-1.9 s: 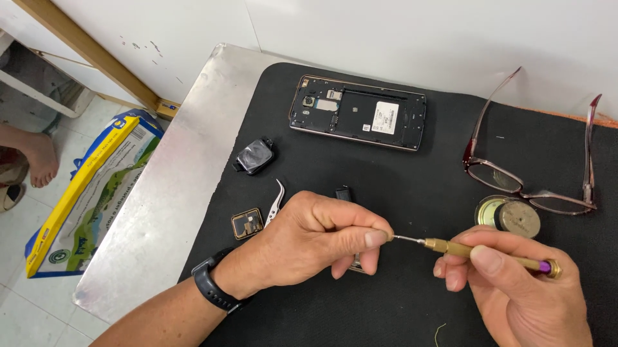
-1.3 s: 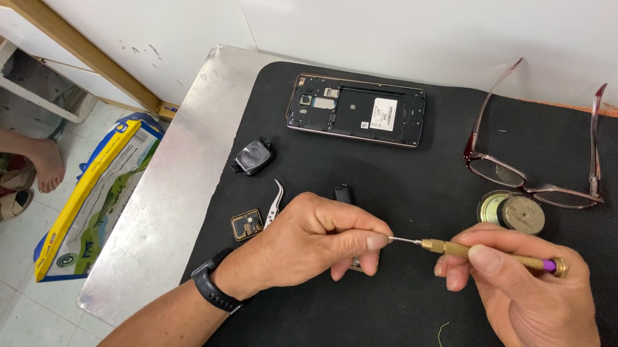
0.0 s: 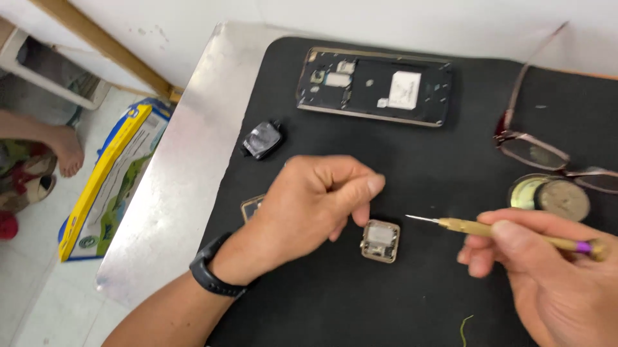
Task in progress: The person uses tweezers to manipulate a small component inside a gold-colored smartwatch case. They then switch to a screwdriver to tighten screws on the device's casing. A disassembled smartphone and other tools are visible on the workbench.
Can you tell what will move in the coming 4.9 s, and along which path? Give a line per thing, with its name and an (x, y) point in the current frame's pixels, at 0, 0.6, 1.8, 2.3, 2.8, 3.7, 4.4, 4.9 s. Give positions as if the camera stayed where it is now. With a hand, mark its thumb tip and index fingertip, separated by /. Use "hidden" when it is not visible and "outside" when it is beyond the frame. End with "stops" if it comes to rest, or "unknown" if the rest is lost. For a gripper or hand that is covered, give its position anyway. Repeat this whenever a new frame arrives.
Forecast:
gold precision screwdriver with purple band: (507, 233) (498, 257) (468, 295) (483, 285) (532, 248) (489, 268) (464, 263) (476, 261)
open gold smartwatch case: (380, 241) (377, 241) (379, 257) (380, 255) (307, 182) (381, 233) (379, 240) (377, 239)
left hand: (378, 179)/(366, 214) (356, 260)/(381, 218) (370, 260)/(393, 245) (373, 260)/(395, 239) (313, 182)/(318, 161) (367, 225)/(395, 223) (370, 238)/(395, 226) (370, 229)/(393, 222)
right hand: (498, 221)/(482, 215) (483, 253)/(478, 240) (434, 290)/(433, 268) (450, 271)/(441, 274) (557, 238)/(525, 231) (470, 252)/(452, 247) (443, 255)/(430, 249) (460, 247)/(444, 244)

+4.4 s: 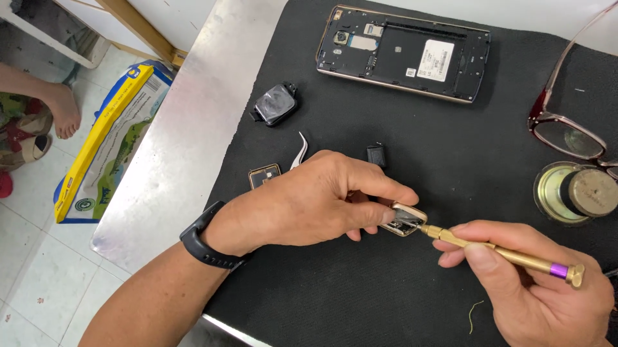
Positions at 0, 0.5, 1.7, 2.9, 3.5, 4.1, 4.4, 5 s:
gold precision screwdriver with purple band: (492, 250) (505, 249) (521, 232) (498, 239) (501, 238) (513, 210) (525, 216) (544, 227)
left hand: (393, 217)/(420, 206) (394, 208)/(417, 203) (413, 213)/(383, 225) (416, 162)/(419, 193) (411, 161)/(420, 191) (399, 166)/(406, 195) (393, 244)/(397, 188) (393, 234)/(415, 202)
right hand: (470, 241)/(454, 233) (489, 234)/(469, 229) (512, 222)/(487, 214) (478, 244)/(480, 213) (481, 240)/(481, 209) (523, 214)/(492, 191) (537, 209)/(498, 200) (555, 211)/(512, 213)

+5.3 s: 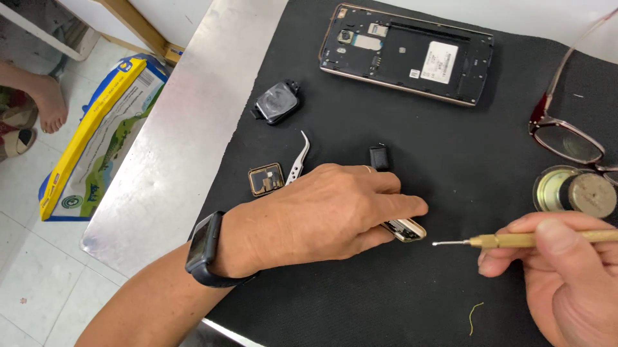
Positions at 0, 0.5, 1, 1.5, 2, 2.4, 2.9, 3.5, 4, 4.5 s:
gold precision screwdriver with purple band: (538, 239) (539, 238) (529, 217) (526, 215) (532, 213) (527, 217) (521, 220) (514, 227) (505, 226) (491, 230)
open gold smartwatch case: (405, 228) (412, 209) (382, 207) (363, 212) (371, 225) (378, 218) (395, 210) (394, 216) (386, 218) (383, 220)
left hand: (387, 235)/(421, 208) (395, 219)/(416, 197) (377, 192)/(398, 177) (369, 187)/(384, 210) (372, 207)/(401, 188) (378, 189)/(406, 189) (391, 208)/(390, 220) (389, 228)/(417, 188) (382, 221)/(408, 189) (385, 197)/(362, 223)
right hand: (546, 226)/(510, 226) (545, 226)/(510, 230) (535, 204)/(503, 207) (537, 201)/(505, 207) (543, 198)/(510, 205) (533, 203)/(500, 205) (532, 207)/(501, 208) (511, 216)/(490, 214) (489, 228)/(479, 214) (470, 215)/(464, 227)

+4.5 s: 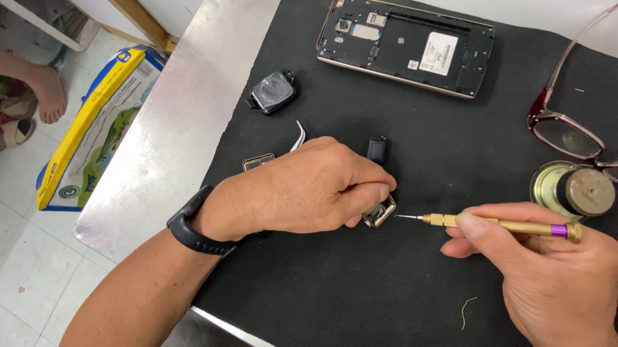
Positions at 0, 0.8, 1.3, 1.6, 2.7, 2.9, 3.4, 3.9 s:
gold precision screwdriver with purple band: (489, 225) (490, 224) (488, 224) (486, 224) (492, 227) (501, 226) (528, 212) (531, 210)
open gold smartwatch case: (379, 210) (380, 209) (380, 210) (380, 210) (394, 215) (400, 209) (399, 197) hidden
left hand: (382, 188)/(358, 215) (376, 193)/(382, 210) (376, 194)/(384, 210) (375, 193)/(373, 212) (392, 205)/(369, 212) (394, 203)/(378, 207) (389, 194)/(371, 195) (402, 234)/(385, 202)
right hand: (468, 209)/(461, 221) (468, 211)/(461, 211) (464, 210)/(460, 212) (465, 211)/(459, 211) (470, 218)/(467, 217) (482, 218)/(474, 217) (526, 210)/(512, 207) (524, 203)/(509, 204)

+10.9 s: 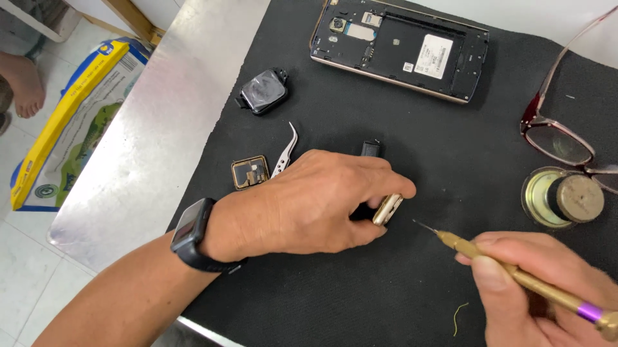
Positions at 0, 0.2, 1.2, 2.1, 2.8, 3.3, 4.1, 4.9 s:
gold precision screwdriver with purple band: (512, 272) (535, 245) (477, 225) (474, 220) (473, 219) (470, 219) (438, 203) (502, 181)
open gold smartwatch case: (387, 209) (387, 206) (389, 201) (392, 201) (392, 201) (392, 203) (396, 205) (396, 197)
left hand: (378, 226)/(412, 200) (379, 225)/(406, 197) (379, 222)/(389, 209) (383, 220)/(373, 210) (384, 223)/(405, 204) (385, 224)/(405, 206) (390, 219)/(410, 209) (395, 221)/(423, 194)
right hand: (479, 248)/(474, 248) (496, 214)/(482, 235) (454, 217)/(446, 217) (448, 209)/(444, 209) (448, 207)/(444, 215) (444, 210)/(441, 216) (413, 176)/(455, 213) (477, 154)/(498, 196)

